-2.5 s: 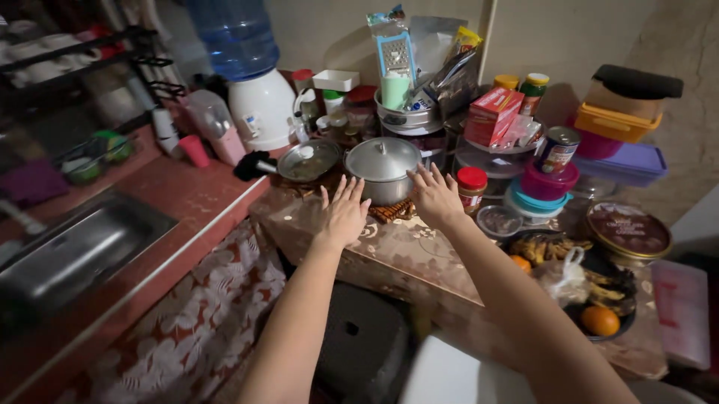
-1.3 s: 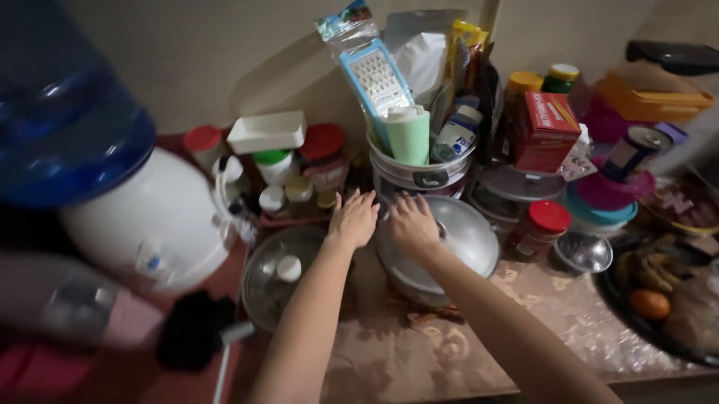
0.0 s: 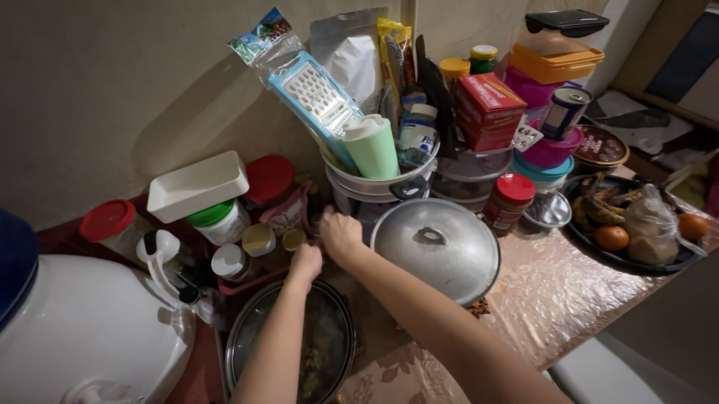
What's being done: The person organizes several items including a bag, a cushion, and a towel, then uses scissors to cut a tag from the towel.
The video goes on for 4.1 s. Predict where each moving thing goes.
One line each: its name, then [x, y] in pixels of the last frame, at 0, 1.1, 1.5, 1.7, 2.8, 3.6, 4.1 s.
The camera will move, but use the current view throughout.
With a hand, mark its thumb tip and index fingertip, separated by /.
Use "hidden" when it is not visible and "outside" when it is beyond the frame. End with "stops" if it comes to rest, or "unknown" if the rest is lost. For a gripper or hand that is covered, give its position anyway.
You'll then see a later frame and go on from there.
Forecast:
scissors with light blue handles: hidden [682, 253] outside outside outside outside outside
left hand: [319, 242]/[320, 242] [662, 252]/[653, 256] outside outside outside outside outside
right hand: [330, 224]/[334, 217] outside outside outside outside outside outside

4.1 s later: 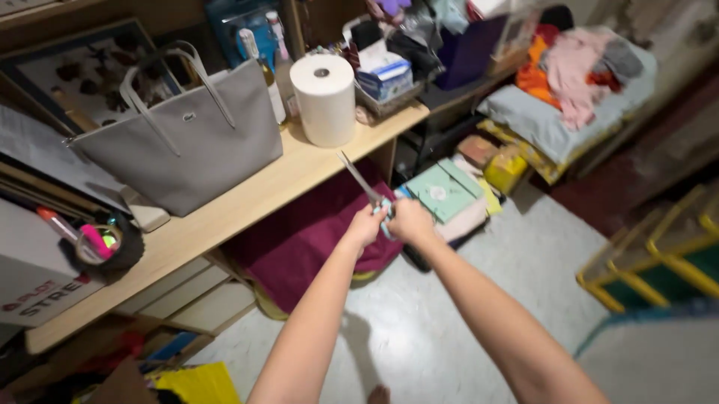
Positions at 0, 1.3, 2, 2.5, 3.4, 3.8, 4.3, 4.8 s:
scissors with light blue handles: [374, 199] [335, 229] [336, 229] [333, 202] [336, 196] [333, 200] [335, 201] [345, 205]
maroon towel: [309, 236] [309, 236] [320, 220] stops
left hand: [386, 205]/[388, 204] [341, 253]/[332, 240] [342, 249]/[334, 242] [339, 242]/[329, 240] [339, 242]/[330, 230] [332, 234]/[329, 233] [328, 236]/[324, 229] [349, 240]/[332, 225]
right hand: [387, 219]/[393, 217] [340, 238]/[344, 234] [341, 235]/[342, 229] [335, 216]/[336, 210] [333, 209]/[338, 206] [333, 213]/[337, 209] [336, 214]/[341, 209] [344, 210]/[341, 219]

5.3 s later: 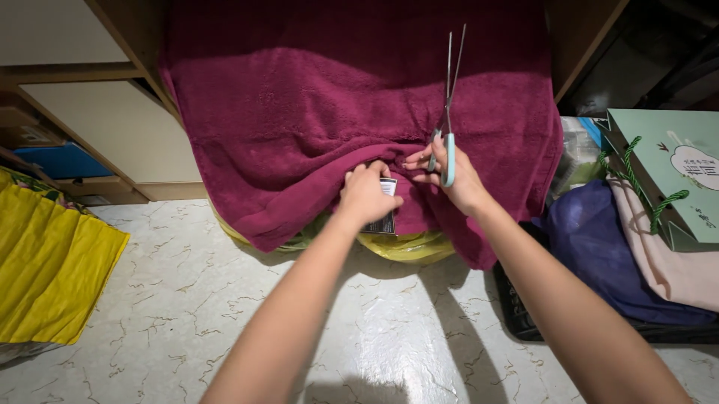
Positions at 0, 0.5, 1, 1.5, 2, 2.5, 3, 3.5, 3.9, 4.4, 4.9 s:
scissors with light blue handles: [446, 121] [436, 159] [453, 202] [447, 192] [462, 171] [461, 183] [457, 133] [439, 112] [523, 73] [521, 68] [501, 71]
black barcode tag: [382, 210] [360, 199] [365, 202] [364, 201] [362, 207] [362, 206] hidden hidden hidden hidden hidden
left hand: [401, 203]/[384, 176] [378, 175]/[378, 168] [389, 184]/[375, 164] [388, 191]/[373, 165] [380, 204]/[375, 169] [380, 187]/[374, 172] [331, 179]/[330, 176] [292, 225]/[284, 229] [245, 141]/[199, 128] [227, 146]/[200, 152] [368, 169]/[354, 153]
right hand: [438, 135]/[422, 154] [461, 186]/[474, 169] [486, 224]/[487, 191] [472, 189]/[482, 227] [486, 158]/[498, 199] [493, 174]/[498, 216] [439, 147]/[433, 162] [437, 142]/[465, 124] [524, 104]/[552, 90] [551, 95]/[562, 81] [517, 100]/[531, 85]

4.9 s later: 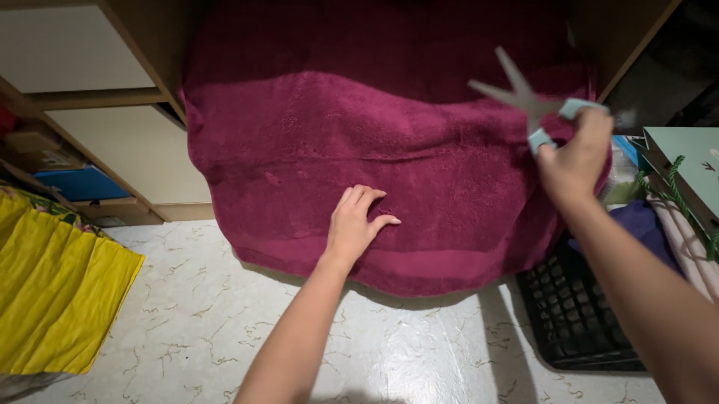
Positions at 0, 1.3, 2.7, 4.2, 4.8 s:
scissors with light blue handles: [537, 110] [429, 213] [527, 121] [410, 77] hidden
maroon towel: [388, 151] [386, 169] stops
left hand: [394, 214]/[379, 196] [363, 189]/[360, 190] [318, 186]/[311, 191] [278, 19]/[272, 51] unknown
right hand: [554, 140]/[572, 125] [465, 231]/[470, 206] [488, 145]/[510, 151] [438, 121]/[452, 108] unknown

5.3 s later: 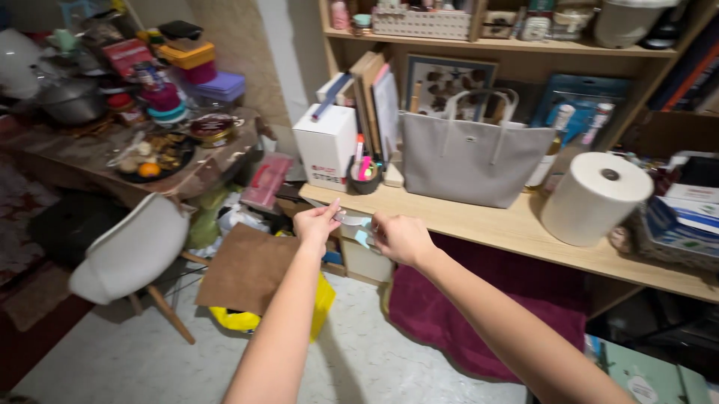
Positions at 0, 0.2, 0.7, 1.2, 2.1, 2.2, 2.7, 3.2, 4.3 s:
scissors with light blue handles: [357, 223] [305, 220] [264, 194] [323, 158] [330, 125] [331, 123] [315, 108] stops
left hand: [339, 202]/[337, 208] [297, 200]/[297, 206] [271, 182]/[273, 190] [295, 137]/[295, 144] [296, 120]/[299, 118] [298, 120]/[301, 118] [333, 119]/[335, 118] [375, 135]/[378, 134] [357, 135]/[344, 109]
right hand: [377, 235]/[379, 226] [324, 232]/[331, 227] [270, 210]/[275, 191] [328, 137]/[329, 140] [333, 123]/[340, 124] [334, 124]/[344, 122] [323, 114]/[328, 110] [377, 134]/[379, 135] [395, 184]/[395, 183]

